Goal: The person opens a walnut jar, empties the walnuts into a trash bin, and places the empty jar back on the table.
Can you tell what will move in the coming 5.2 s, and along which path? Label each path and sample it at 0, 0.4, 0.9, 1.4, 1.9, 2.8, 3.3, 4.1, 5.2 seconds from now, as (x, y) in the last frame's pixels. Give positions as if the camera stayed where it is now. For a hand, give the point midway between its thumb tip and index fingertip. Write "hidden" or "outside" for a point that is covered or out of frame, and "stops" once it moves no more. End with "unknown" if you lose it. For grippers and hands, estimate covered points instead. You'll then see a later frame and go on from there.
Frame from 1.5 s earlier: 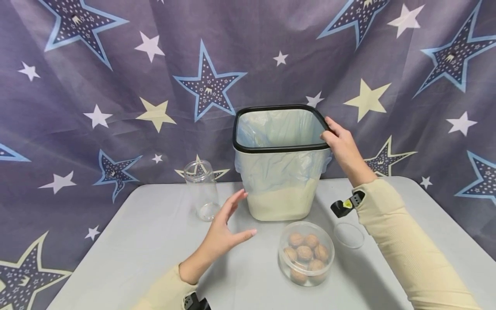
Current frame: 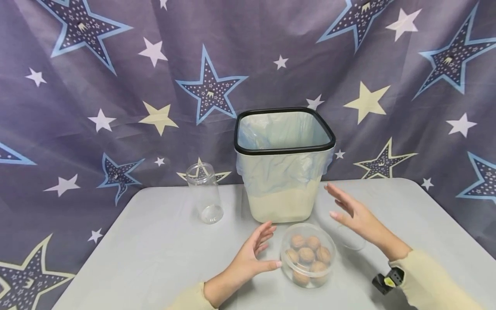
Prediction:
clear plastic walnut jar with lid: (308, 256) (308, 256) (308, 256) (307, 255) (307, 255) (300, 245) (290, 234) (274, 223) (271, 217)
left hand: (271, 239) (275, 244) (280, 244) (286, 242) (288, 244) (281, 236) (272, 225) (258, 213) (248, 205)
right hand: (324, 197) (320, 231) (319, 245) (315, 250) (314, 251) (306, 243) (297, 230) (278, 219) (284, 210)

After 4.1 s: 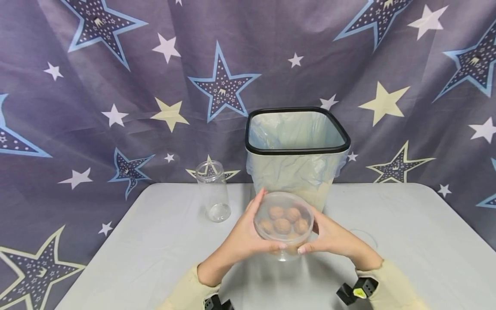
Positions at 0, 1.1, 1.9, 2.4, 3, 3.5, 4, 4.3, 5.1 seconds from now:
clear plastic walnut jar with lid: (284, 225) (282, 218) (284, 220) (285, 222) (284, 223) (282, 221) (281, 221) (280, 221) (278, 217)
left hand: (268, 214) (259, 205) (262, 210) stops
right hand: (289, 221) (295, 212) (290, 218) (289, 220) (288, 220) (287, 221) (284, 220) (283, 221) (278, 221)

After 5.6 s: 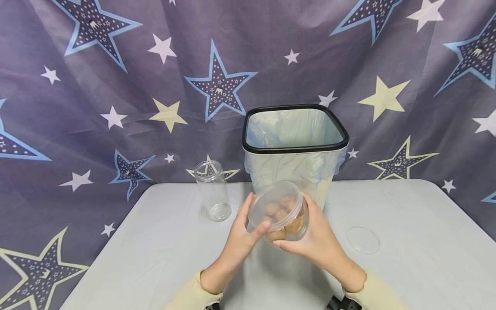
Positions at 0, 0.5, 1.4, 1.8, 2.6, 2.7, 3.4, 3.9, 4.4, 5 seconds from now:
clear plastic walnut jar with lid: (278, 214) (278, 216) (272, 227) (273, 228) (275, 227) (276, 226) (280, 217) (280, 217) (270, 241) (269, 247)
left hand: (256, 205) (247, 203) (248, 212) (251, 214) (254, 215) (255, 214) (261, 212) (251, 205) (243, 218) (245, 226)
right hand: (281, 216) (284, 216) (278, 225) (279, 224) (278, 226) (278, 223) (278, 217) (279, 217) (273, 235) (272, 240)

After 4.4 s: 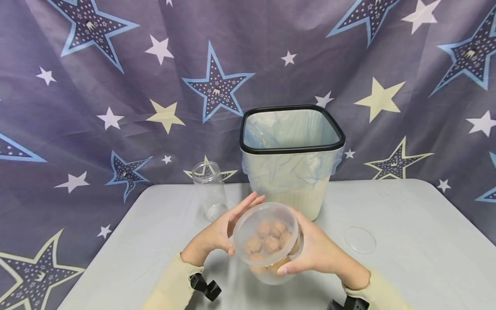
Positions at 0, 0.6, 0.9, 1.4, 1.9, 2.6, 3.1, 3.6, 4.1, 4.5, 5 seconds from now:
clear plastic walnut jar with lid: (268, 241) (266, 247) (269, 241) (272, 229) (273, 224) (275, 216) (274, 223) (267, 241) (266, 245) (268, 239) (271, 226)
left hand: (240, 218) (243, 226) (246, 224) (250, 217) (253, 213) (257, 209) (247, 210) (241, 222) (242, 225) (245, 223) (251, 215)
right hand: (271, 236) (270, 241) (270, 235) (272, 226) (273, 221) (275, 217) (276, 222) (269, 237) (268, 240) (268, 234) (269, 225)

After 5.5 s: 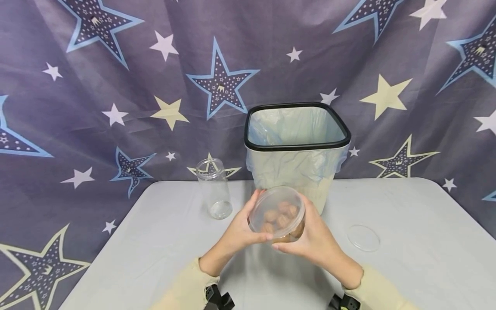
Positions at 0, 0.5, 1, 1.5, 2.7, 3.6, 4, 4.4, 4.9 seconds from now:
clear plastic walnut jar with lid: (278, 216) (283, 215) (279, 233) (275, 248) (275, 241) (277, 223) (279, 216) (278, 215) (279, 233)
left hand: (260, 208) (262, 207) (256, 209) (254, 224) (255, 225) (260, 212) (264, 209) (258, 206) (250, 220)
right hand: (277, 217) (281, 214) (279, 230) (277, 241) (277, 234) (276, 221) (275, 217) (279, 214) (280, 229)

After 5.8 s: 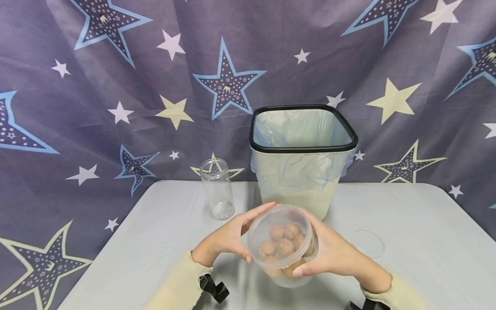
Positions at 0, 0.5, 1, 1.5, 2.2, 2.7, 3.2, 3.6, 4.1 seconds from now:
clear plastic walnut jar with lid: (282, 245) (284, 231) (284, 219) (288, 215) (282, 244) (280, 252) (285, 245) (285, 235) (287, 225)
left hand: (257, 227) (261, 219) (264, 213) (265, 212) (254, 222) (256, 227) (259, 226) (262, 221) (269, 216)
right hand: (284, 238) (283, 227) (283, 219) (287, 215) (284, 236) (283, 241) (286, 235) (285, 229) (288, 224)

